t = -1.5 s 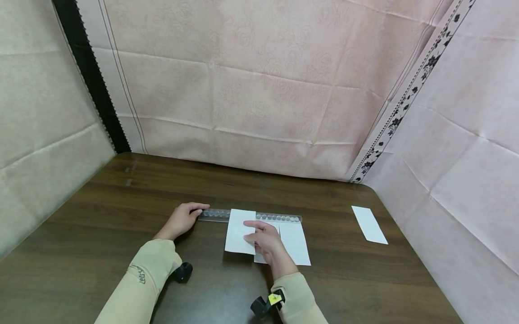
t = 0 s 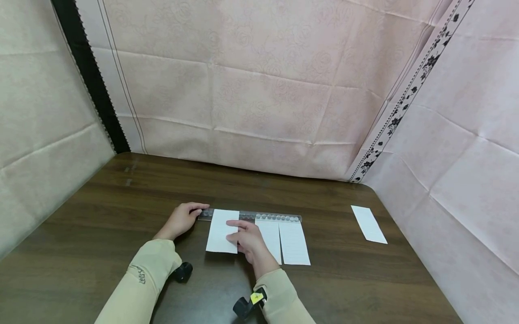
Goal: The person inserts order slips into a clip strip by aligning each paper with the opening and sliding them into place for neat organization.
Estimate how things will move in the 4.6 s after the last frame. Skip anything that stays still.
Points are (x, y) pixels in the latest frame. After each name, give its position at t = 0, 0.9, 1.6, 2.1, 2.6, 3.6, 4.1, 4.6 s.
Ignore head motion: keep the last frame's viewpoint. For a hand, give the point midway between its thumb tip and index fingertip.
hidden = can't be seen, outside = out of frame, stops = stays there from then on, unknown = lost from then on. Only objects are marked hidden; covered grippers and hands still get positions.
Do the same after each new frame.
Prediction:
white paper order slip: (224, 231) (212, 236) (204, 235) (207, 231) (210, 229) (219, 229) (224, 229) (229, 229)
right hand: (224, 230) (212, 235) (205, 235) (208, 232) (211, 230) (219, 231) (224, 231) (229, 232)

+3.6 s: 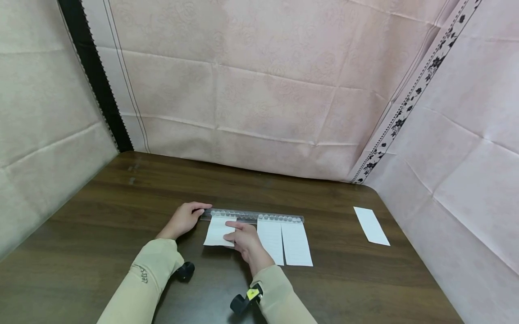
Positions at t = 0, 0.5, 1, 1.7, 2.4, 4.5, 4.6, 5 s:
white paper order slip: (221, 229) (226, 229) (231, 229) (237, 229) (241, 230) (241, 238) stops
right hand: (222, 231) (227, 231) (232, 232) (237, 232) (241, 232) (264, 227) (266, 227) (274, 228)

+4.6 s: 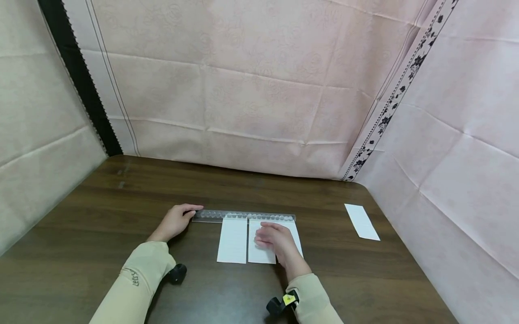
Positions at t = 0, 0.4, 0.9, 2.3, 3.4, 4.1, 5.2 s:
right hand: (258, 227) (267, 227) (276, 227) (294, 226) (306, 227) (313, 225) (325, 225)

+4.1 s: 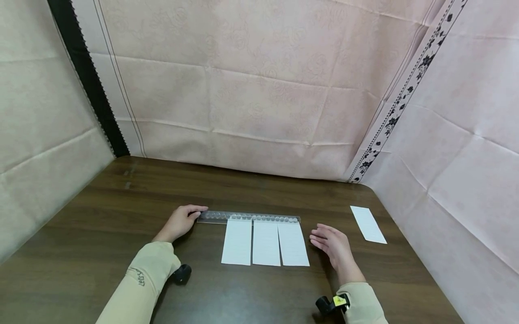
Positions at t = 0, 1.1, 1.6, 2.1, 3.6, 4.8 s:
right hand: (318, 227) (330, 228) (334, 228) (341, 230) (356, 232) (364, 231)

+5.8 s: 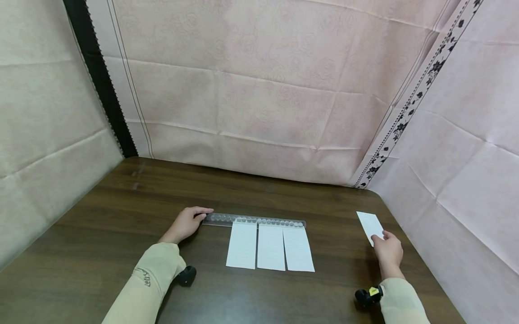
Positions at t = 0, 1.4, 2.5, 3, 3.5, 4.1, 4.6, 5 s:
white paper order slip: (374, 230) (374, 230) (372, 232) (374, 237) (373, 236) (368, 236) (360, 233) (356, 230)
right hand: (377, 235) (379, 239) (380, 238) (375, 241) (374, 243) (362, 241) (355, 239) (351, 236)

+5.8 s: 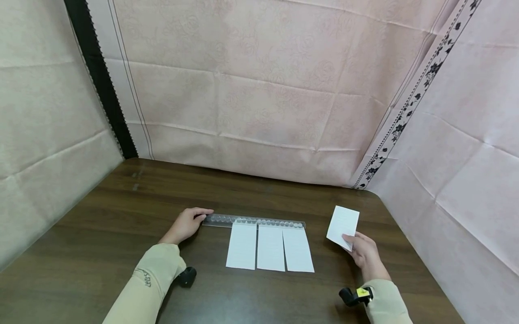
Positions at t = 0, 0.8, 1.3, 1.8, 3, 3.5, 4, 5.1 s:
white paper order slip: (343, 228) (331, 225) (326, 225) (318, 225) (302, 223) (297, 225) (291, 224) (278, 224)
right hand: (342, 234) (330, 231) (325, 230) (318, 230) (302, 229) (298, 230) (293, 229) (279, 229)

